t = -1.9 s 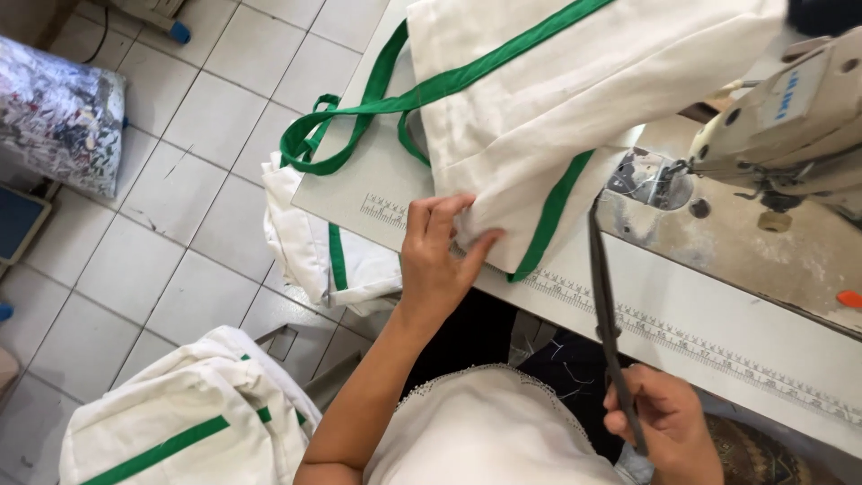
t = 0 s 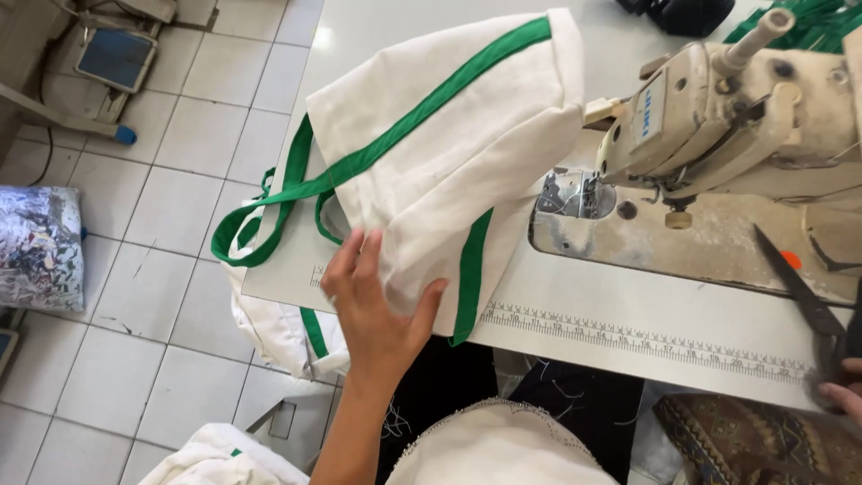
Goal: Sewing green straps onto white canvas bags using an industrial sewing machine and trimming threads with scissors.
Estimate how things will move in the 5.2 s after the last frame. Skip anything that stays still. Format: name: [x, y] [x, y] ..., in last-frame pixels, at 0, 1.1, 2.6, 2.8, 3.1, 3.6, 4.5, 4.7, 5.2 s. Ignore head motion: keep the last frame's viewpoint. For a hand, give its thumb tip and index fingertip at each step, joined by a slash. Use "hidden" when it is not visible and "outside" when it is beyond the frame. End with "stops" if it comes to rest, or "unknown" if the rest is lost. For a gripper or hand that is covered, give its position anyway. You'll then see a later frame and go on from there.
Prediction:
white canvas bag with green straps: [438, 162] [398, 234] [384, 226] [385, 223] [385, 221] [384, 224] [378, 226] [379, 226] [383, 219]
large black scissors: [822, 321] [810, 312] hidden hidden [567, 290] [525, 247] [615, 241] [605, 221] [602, 206]
left hand: [444, 278]/[378, 235] [239, 186]/[227, 153] [403, 233]/[411, 236] [408, 236]/[415, 237] [412, 239]/[414, 243] [413, 239]/[412, 243] [492, 202]/[491, 200] [492, 194]/[489, 193] [495, 190]/[491, 188]
right hand: [819, 379]/[841, 354] [601, 358]/[597, 344] unknown

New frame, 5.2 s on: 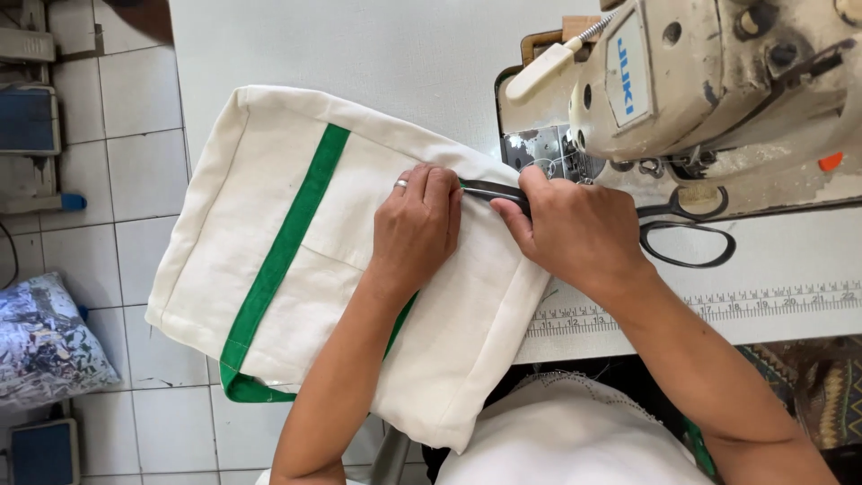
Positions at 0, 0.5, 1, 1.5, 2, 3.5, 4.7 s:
white canvas bag with green straps: [343, 259] [351, 264] [351, 260] [354, 266] [354, 266] [356, 264] [367, 270]
large black scissors: [599, 213] [605, 215] [601, 211] [599, 207] [580, 211] [584, 214] [572, 211]
left hand: [459, 190]/[453, 189] [458, 191]/[454, 191] [457, 188]/[457, 189] [390, 165]/[393, 172] [203, 197]/[186, 211] [429, 166]/[436, 175] [448, 181]/[446, 176]
right hand: [505, 207]/[538, 206] [510, 205]/[537, 209] [502, 212]/[529, 207] [506, 209]/[532, 215] [517, 210]/[535, 214] [520, 202]/[544, 213] [492, 193]/[514, 203]

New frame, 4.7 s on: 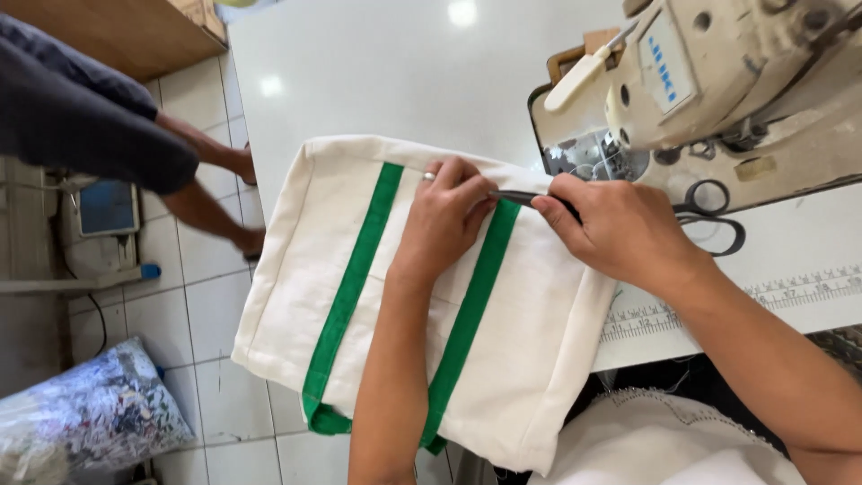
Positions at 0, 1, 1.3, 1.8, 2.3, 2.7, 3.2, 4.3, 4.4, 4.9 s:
large black scissors: [622, 210] [612, 215] [616, 216] [636, 209] [617, 197] [613, 195] [603, 192] stops
left hand: [494, 201]/[491, 196] [494, 190]/[490, 187] [483, 190]/[486, 190] [489, 189]/[485, 190] [464, 176]/[470, 179] [462, 180]/[469, 184] [490, 188]/[499, 187] [485, 190]/[490, 186] stops
right hand: [539, 204]/[562, 212] [536, 194]/[560, 214] [540, 195]/[562, 214] [526, 210]/[558, 208] [516, 202]/[558, 194] [515, 193]/[551, 194] [531, 176]/[554, 195] [536, 165]/[551, 193] [536, 164]/[549, 193] [536, 159]/[557, 194]

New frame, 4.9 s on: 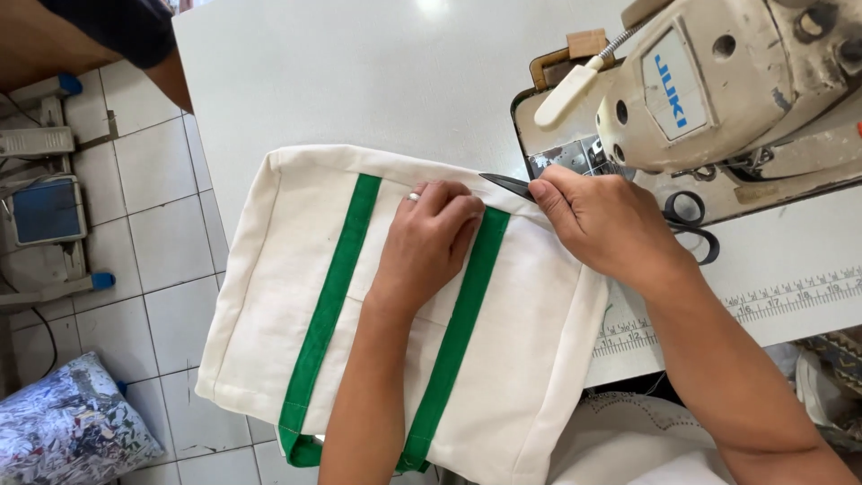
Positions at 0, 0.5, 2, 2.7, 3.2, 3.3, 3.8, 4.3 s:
large black scissors: [603, 210] [601, 210] [616, 207] [613, 209] [611, 212] [612, 212] [599, 230] [493, 208]
left hand: [474, 209]/[483, 209] [478, 202]/[482, 205] [463, 196]/[472, 202] [353, 195]/[342, 186] [336, 201]/[340, 206] [338, 205]/[340, 211] [338, 202]/[344, 200] [335, 202]/[338, 203]
right hand: [534, 180]/[554, 214] [532, 181]/[553, 214] [512, 211]/[538, 209] [515, 208]/[543, 212] [517, 213]/[547, 216] [512, 215]/[552, 214] [500, 247]/[532, 234] [396, 225]/[431, 205]

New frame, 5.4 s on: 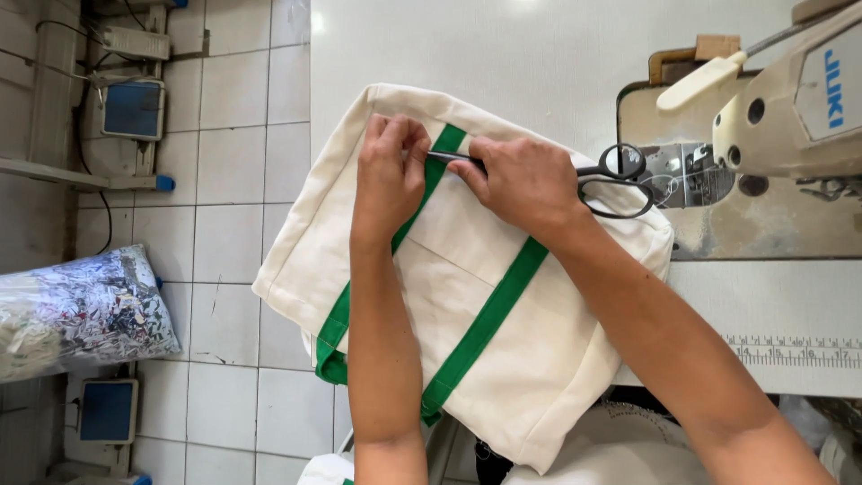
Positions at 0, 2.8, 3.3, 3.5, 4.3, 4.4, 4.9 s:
white canvas bag with green straps: [461, 273] outside stops
large black scissors: [541, 170] hidden hidden hidden outside stops
left hand: [420, 138]/[420, 141] outside outside/[435, 459] [565, 454]/[513, 400] [700, 388]/[690, 359] [690, 371]/[684, 346] [462, 347]/[447, 333]

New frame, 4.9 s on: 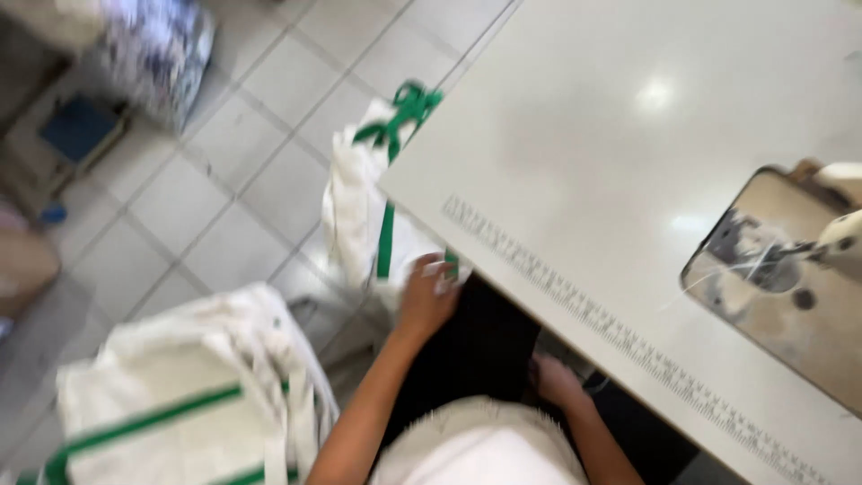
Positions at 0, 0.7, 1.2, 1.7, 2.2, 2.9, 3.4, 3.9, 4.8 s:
white canvas bag with green straps: [377, 216] [378, 220] [332, 180] [443, 180] [556, 179] [618, 201] [604, 187] [649, 208] [584, 188]
left hand: [456, 284]/[452, 265] [373, 252]/[339, 256] [276, 223]/[248, 194] unknown
right hand: [530, 374]/[530, 367] [528, 362]/[532, 365] [529, 361]/[533, 362] [528, 354]/[532, 356] [586, 435]/[570, 418] [643, 360]/[648, 337] [623, 355]/[633, 331] [680, 336]/[684, 331] [644, 210]/[625, 204]

